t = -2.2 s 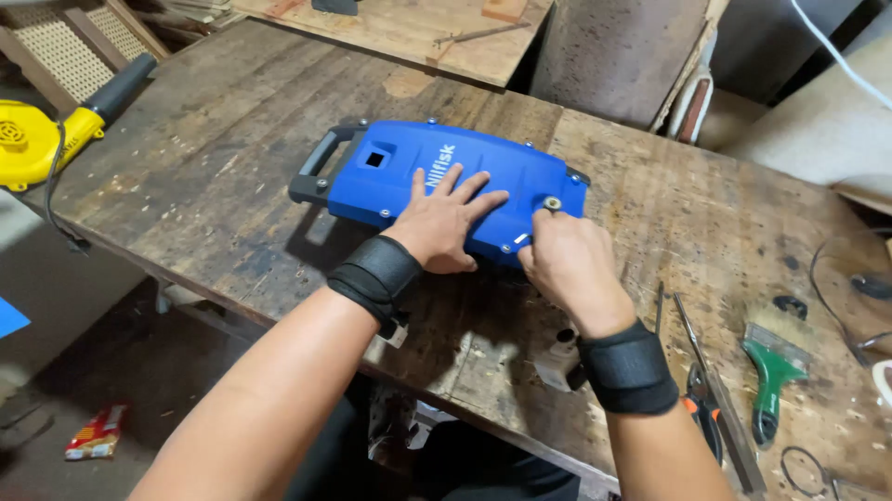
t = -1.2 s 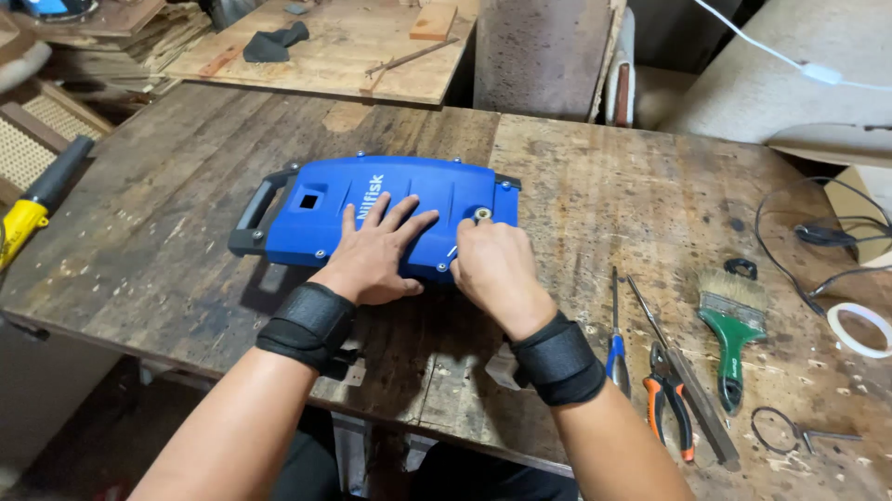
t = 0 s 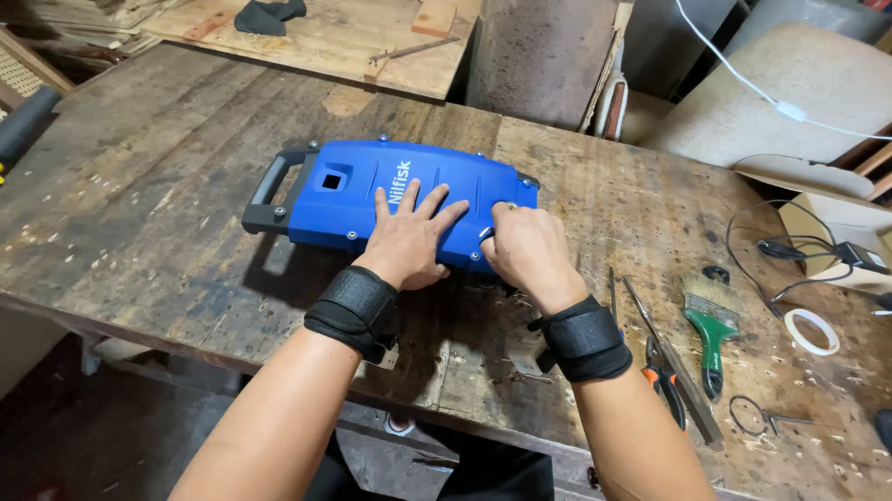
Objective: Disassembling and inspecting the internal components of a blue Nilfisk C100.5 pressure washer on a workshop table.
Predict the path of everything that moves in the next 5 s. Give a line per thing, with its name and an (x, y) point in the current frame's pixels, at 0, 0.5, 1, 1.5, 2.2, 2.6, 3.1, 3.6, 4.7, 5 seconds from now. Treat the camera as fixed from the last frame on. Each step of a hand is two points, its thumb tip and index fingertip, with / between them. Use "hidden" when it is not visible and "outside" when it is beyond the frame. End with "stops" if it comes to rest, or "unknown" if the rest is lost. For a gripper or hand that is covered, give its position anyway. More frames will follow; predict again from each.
blue Nilfisk pressure washer: (397, 202) (395, 196) (385, 189) (404, 188) (403, 192) (403, 196) (414, 241) (411, 218) (398, 195) (395, 197)
metal hex key: (486, 232) (494, 231) (502, 230) (511, 229) (527, 241) (536, 259) (576, 331) (535, 305) (497, 272) (495, 271)
left hand: (444, 274)/(465, 201) (440, 280)/(465, 201) (433, 279)/(461, 200) (331, 252)/(332, 168) (309, 228)/(336, 176) (300, 232)/(333, 182) (304, 261)/(338, 214) (384, 308)/(422, 228) (472, 270)/(484, 251) (468, 277)/(484, 255)
right hand: (493, 235)/(503, 228) (490, 232)/(498, 217) (483, 230)/(495, 220) (511, 236)/(518, 222) (525, 250)/(534, 245) (538, 270)/(546, 272) (577, 332)/(585, 334) (540, 307)/(547, 291) (519, 283)/(508, 263) (514, 284)/(501, 266)

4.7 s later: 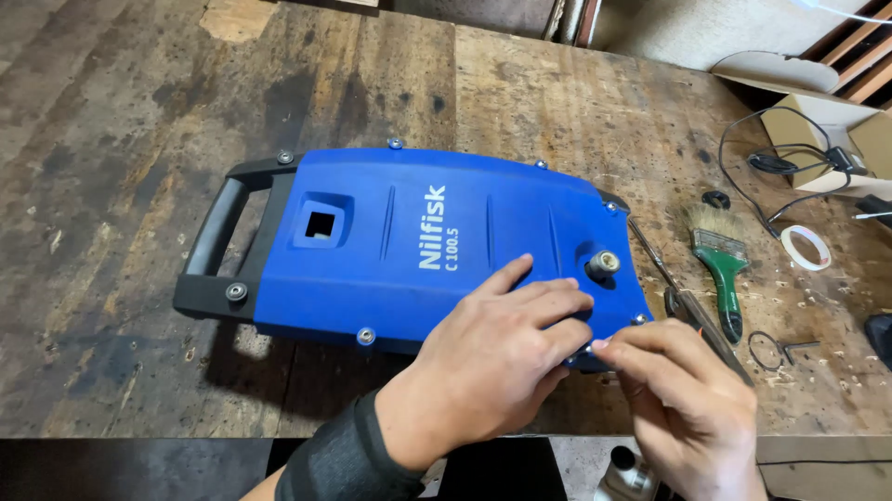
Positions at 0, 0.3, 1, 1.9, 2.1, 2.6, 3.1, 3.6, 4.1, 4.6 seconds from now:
blue Nilfisk pressure washer: (415, 252) (414, 261) (389, 250) (402, 241) (410, 249) (417, 258) (407, 257) stops
metal hex key: (585, 351) (584, 353) hidden (602, 347) (602, 350) (607, 344) (600, 331) (597, 329) (591, 329) (603, 346)
left hand: (560, 368)/(581, 341) (553, 375)/(580, 347) (537, 346)/(565, 333) (553, 344)/(569, 338) (555, 350)/(567, 347) (578, 368)/(571, 352) (570, 362)/(569, 350) (556, 356)/(565, 351) (560, 362)/(572, 345) (559, 356)/(571, 338)
right hand: (619, 364)/(607, 345) (615, 370)/(599, 351) (595, 367)/(580, 344) (649, 391)/(639, 354) (656, 384)/(641, 351) (665, 383)/(644, 350) (649, 346)/(630, 321) (661, 358)/(629, 324) (643, 344)/(622, 321) (653, 384)/(637, 348)

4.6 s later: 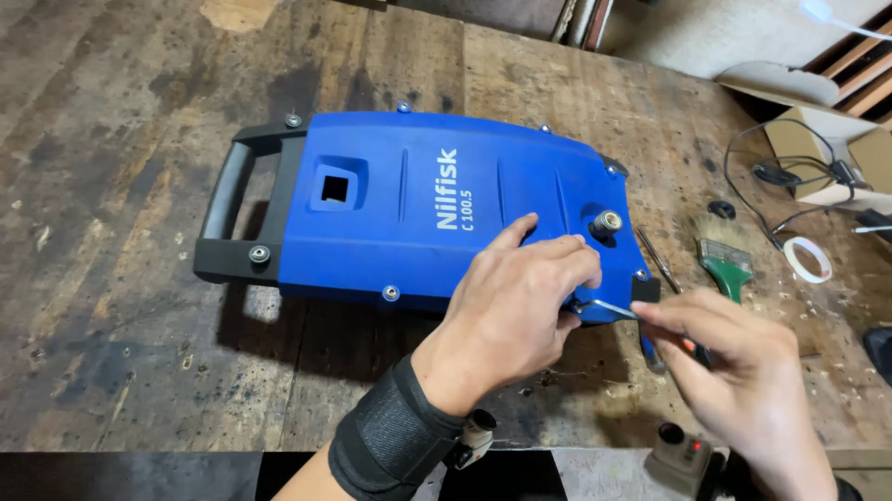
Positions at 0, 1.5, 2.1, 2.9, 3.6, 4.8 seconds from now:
metal hex key: (610, 308) (626, 313) (628, 320) (625, 304) (605, 275) hidden
left hand: (571, 311)/(584, 289) (590, 308)/(582, 303) (591, 316)/(585, 312) (592, 318)/(585, 314) (595, 320)/(586, 304) (571, 308)/(603, 258)
right hand: (659, 342)/(643, 308) (643, 344)/(634, 297) (660, 346)/(642, 306) (658, 305)/(650, 288) (618, 275)/(635, 268) (598, 304)/(637, 272)

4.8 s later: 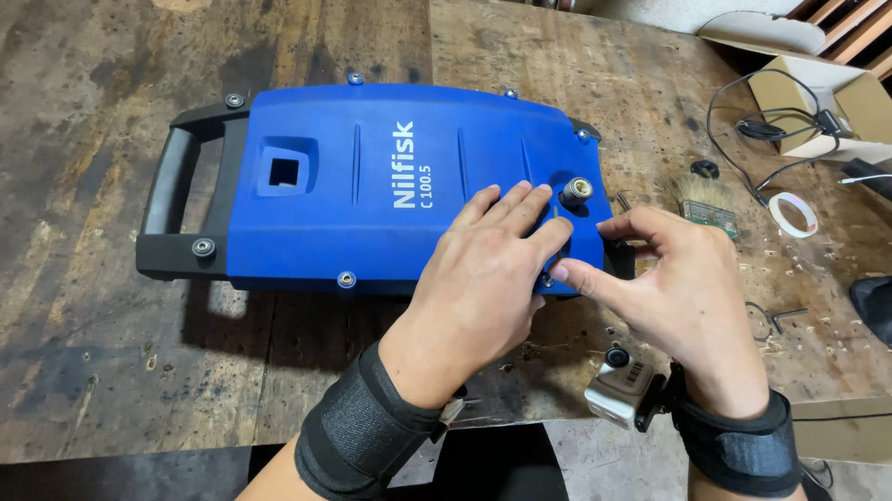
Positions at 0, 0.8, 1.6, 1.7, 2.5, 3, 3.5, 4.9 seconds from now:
blue Nilfisk pressure washer: (385, 186) (383, 184) (407, 176) (408, 174) (396, 176) (397, 181) stops
metal hex key: hidden hidden (571, 248) (573, 245) (583, 218) (574, 222) (617, 228) (594, 262)
left hand: (534, 282)/(562, 228) (541, 294)/(570, 225) (541, 289)/(550, 245) (547, 280)/(558, 233) (546, 275)/(552, 217) (544, 275)/(549, 220) (547, 275)/(550, 208) (551, 277)/(553, 217)
right hand: (562, 276)/(603, 240) (573, 266)/(603, 233) (577, 278)/(624, 228) (576, 272)/(626, 224) (600, 244)/(610, 228) (597, 237)/(604, 214) (661, 223)/(670, 213) (624, 253)/(601, 244)

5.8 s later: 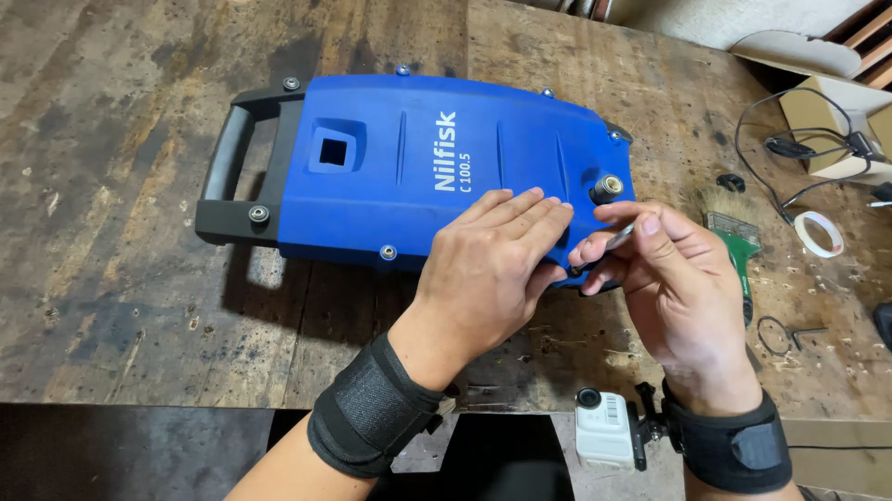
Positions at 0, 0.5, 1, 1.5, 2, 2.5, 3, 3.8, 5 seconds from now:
metal hex key: (613, 242) (615, 239) (599, 250) (602, 252) (602, 253) (603, 254) (607, 242) (618, 236) (622, 227)
left hand: (561, 269)/(568, 212) (556, 267)/(566, 212) (558, 268)/(567, 210) (559, 267)/(567, 212) (585, 264)/(598, 237) (587, 259)/(591, 248) (589, 266)/(589, 249) (593, 262)/(596, 250) (603, 262)/(595, 249)
right hand: (654, 216)/(602, 218) (642, 210)/(609, 244) (636, 207)/(634, 206) (637, 235)/(618, 213) (603, 249)/(605, 225) (617, 237)/(634, 237) (650, 249)/(637, 223) (639, 231)/(653, 192) (668, 220)/(669, 202)

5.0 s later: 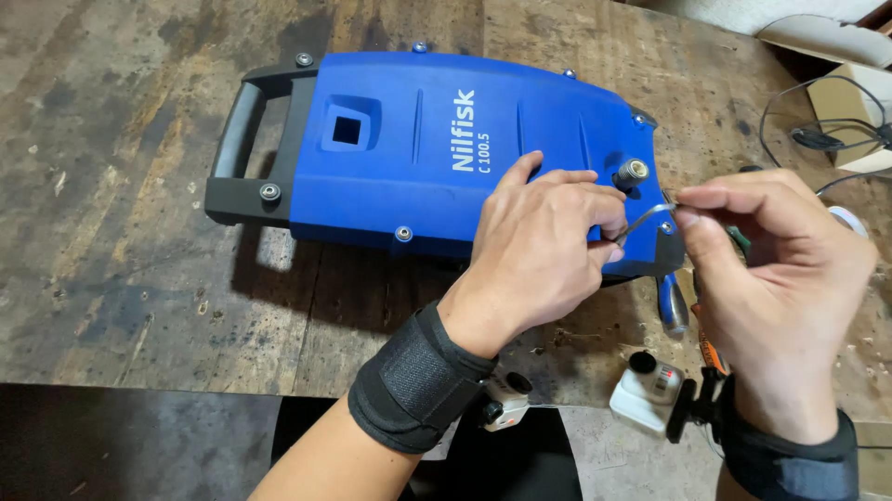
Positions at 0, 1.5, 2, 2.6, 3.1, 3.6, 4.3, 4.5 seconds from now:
metal hex key: (641, 220) (639, 237) (641, 225) (635, 221) (630, 238) (632, 240) (642, 235) (642, 230)
right hand: (689, 213)/(691, 195) (656, 262)/(662, 244) (695, 237)/(691, 218) (679, 202)/(663, 179) (654, 211)/(672, 177) (656, 223)/(653, 188) (652, 254)/(670, 248) (666, 236)/(684, 220)

